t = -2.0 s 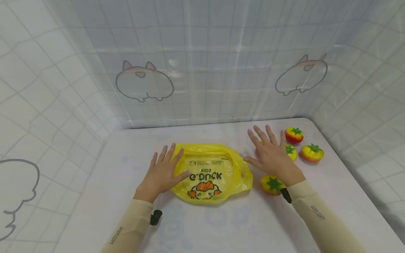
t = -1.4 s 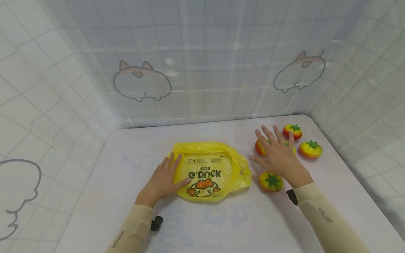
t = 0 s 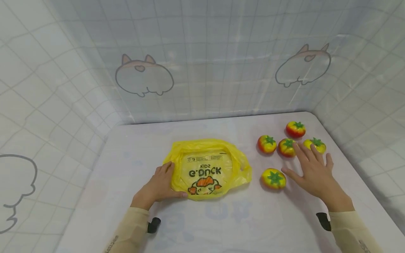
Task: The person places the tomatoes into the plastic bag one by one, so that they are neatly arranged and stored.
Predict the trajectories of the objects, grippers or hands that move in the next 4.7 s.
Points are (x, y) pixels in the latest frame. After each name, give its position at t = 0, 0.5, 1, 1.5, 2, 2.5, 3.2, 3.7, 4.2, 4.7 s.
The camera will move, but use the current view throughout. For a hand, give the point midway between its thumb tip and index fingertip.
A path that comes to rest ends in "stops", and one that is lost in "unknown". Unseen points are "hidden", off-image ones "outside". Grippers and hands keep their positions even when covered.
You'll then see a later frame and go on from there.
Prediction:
yellow-red toy tomato: (273, 179) (273, 179) (273, 179) (273, 178) (273, 177) (269, 172) (259, 161) (255, 158) (249, 152) (239, 151)
right hand: (284, 157) (280, 167) (271, 178) (268, 179) (268, 178) (263, 173) (255, 162) (250, 159) (244, 153) (234, 151)

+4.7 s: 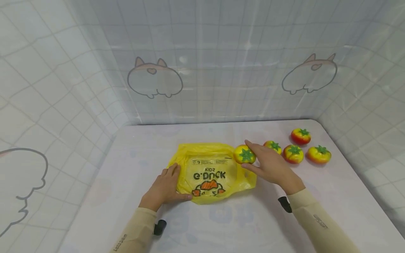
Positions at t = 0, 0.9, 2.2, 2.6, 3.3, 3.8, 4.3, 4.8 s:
yellow-red toy tomato: (244, 155) (230, 152) (207, 152) (199, 159) (194, 159) stops
right hand: (239, 155) (224, 152) (200, 151) (193, 157) (188, 158) (187, 159) (187, 158) (188, 156)

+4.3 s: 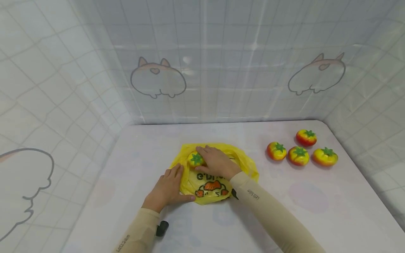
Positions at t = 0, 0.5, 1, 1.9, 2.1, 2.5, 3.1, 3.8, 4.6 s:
right hand: (190, 159) (191, 157) (198, 153) (228, 146) (233, 145) (243, 146) (256, 146) (267, 147) (271, 150)

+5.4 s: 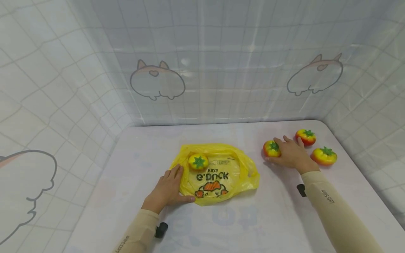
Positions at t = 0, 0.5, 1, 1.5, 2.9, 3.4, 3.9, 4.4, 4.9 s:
yellow-red toy tomato: (272, 149) (269, 146) (265, 145) (255, 142) (228, 147) (222, 154) (218, 158) stops
right hand: (266, 150) (263, 147) (258, 146) (249, 143) (222, 148) (215, 154) (211, 159) (210, 162) unknown

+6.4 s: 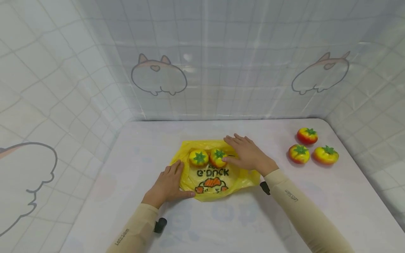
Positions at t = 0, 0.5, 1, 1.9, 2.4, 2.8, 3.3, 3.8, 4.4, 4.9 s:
right hand: (218, 150) (221, 149) (230, 146) unknown

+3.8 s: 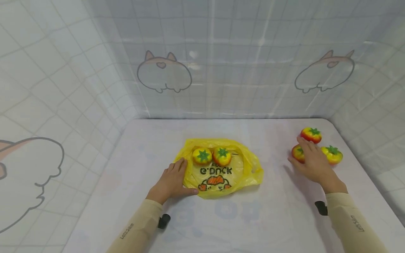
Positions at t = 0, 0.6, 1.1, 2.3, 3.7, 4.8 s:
yellow-red toy tomato: (300, 153) (300, 153) (300, 153) (301, 154) (272, 147) (250, 144)
right hand: (289, 149) (294, 148) (292, 149) (295, 154) (266, 146) (242, 144)

